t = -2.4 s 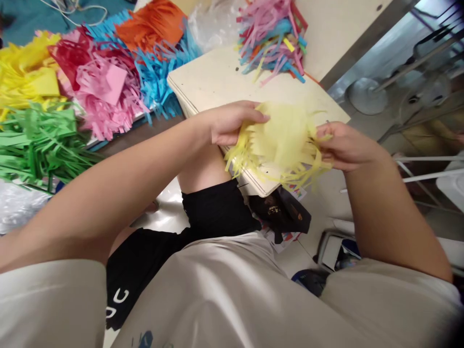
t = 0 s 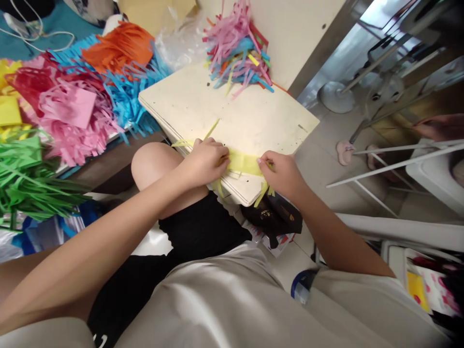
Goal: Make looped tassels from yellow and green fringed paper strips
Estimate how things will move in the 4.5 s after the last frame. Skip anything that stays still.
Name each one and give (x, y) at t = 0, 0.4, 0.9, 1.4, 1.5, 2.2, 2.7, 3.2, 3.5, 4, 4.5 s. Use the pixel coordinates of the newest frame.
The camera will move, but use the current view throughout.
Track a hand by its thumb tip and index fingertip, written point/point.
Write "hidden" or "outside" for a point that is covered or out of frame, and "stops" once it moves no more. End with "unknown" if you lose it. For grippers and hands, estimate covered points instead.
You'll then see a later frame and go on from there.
yellow fringed paper strip: (244, 163) (242, 162) (243, 160) (247, 161) (237, 156) (246, 158) (254, 157) (247, 157) (252, 176) (260, 169) (259, 166)
left hand: (225, 160)/(219, 166) (224, 154)/(223, 158) (225, 152)/(227, 152) (232, 153)/(234, 153) (247, 173)/(249, 162) (251, 189)/(250, 163) (246, 186)/(250, 156) (237, 176)/(244, 159) (235, 168)/(214, 177) (228, 171)/(237, 168) (239, 168)/(244, 165)
right hand: (258, 160)/(264, 169) (258, 161)/(264, 167) (259, 159)/(265, 166) (259, 157)/(266, 163) (259, 157)/(266, 164) (255, 182)/(252, 165) (253, 184)/(257, 162) (240, 182)/(251, 167) (245, 184)/(258, 168) (266, 176)/(269, 166) (270, 176)/(273, 166)

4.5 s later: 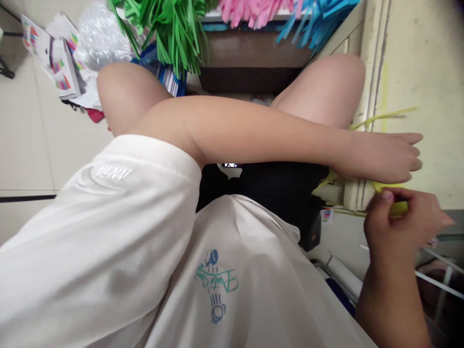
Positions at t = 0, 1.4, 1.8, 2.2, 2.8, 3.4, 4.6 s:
yellow fringed paper strip: (384, 188) (386, 182) (378, 180) (371, 178) (370, 177) (383, 183) (396, 180)
left hand: (381, 174)/(377, 174) (396, 159)/(403, 160) (372, 164)/(364, 161) (369, 160)/(353, 157) (377, 155)/(355, 155) (396, 169)/(371, 171) (409, 161)/(386, 170)
right hand: (371, 203)/(386, 198) (388, 194)/(403, 202) (387, 194)/(383, 202) (384, 187)/(375, 201) (386, 184)/(377, 200) (397, 189)/(395, 191) (386, 189)/(395, 184)

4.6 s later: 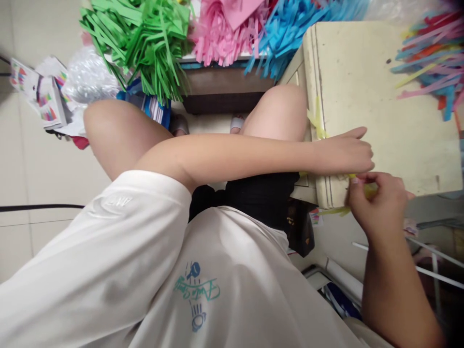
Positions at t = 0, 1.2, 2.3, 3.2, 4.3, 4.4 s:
yellow fringed paper strip: (355, 177) (353, 174) (339, 174) stops
left hand: (357, 160)/(345, 169) (354, 149)/(342, 156) (336, 156)/(328, 155) (335, 158)/(329, 165) (338, 152)/(327, 154) (336, 153)/(327, 153)
right hand: (350, 185)/(358, 181) (357, 192)/(365, 192) (353, 185)/(352, 195) (359, 186)/(344, 183) (353, 185)/(351, 191) (351, 185)/(351, 192)

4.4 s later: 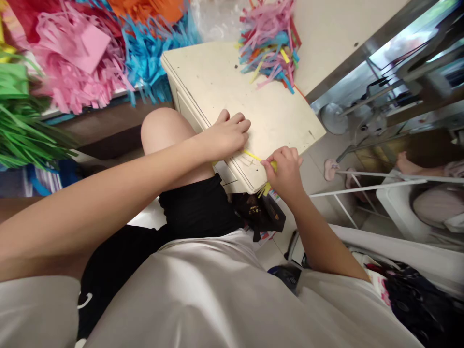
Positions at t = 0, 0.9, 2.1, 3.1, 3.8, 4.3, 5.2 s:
yellow fringed paper strip: (253, 156) (253, 154) hidden (48, 66) (12, 59) outside (25, 77)

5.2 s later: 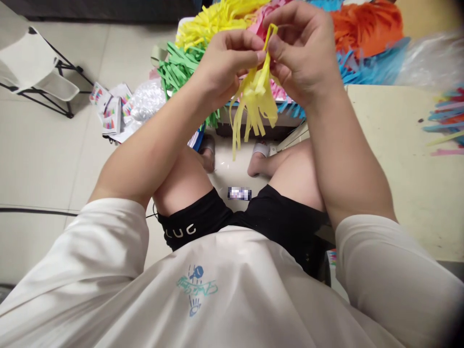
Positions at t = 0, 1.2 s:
yellow fringed paper strip: (259, 85) (255, 107)
left hand: (269, 57)/(258, 51) (266, 78)/(261, 66)
right hand: (257, 33)/(268, 25) (273, 46)/(272, 55)

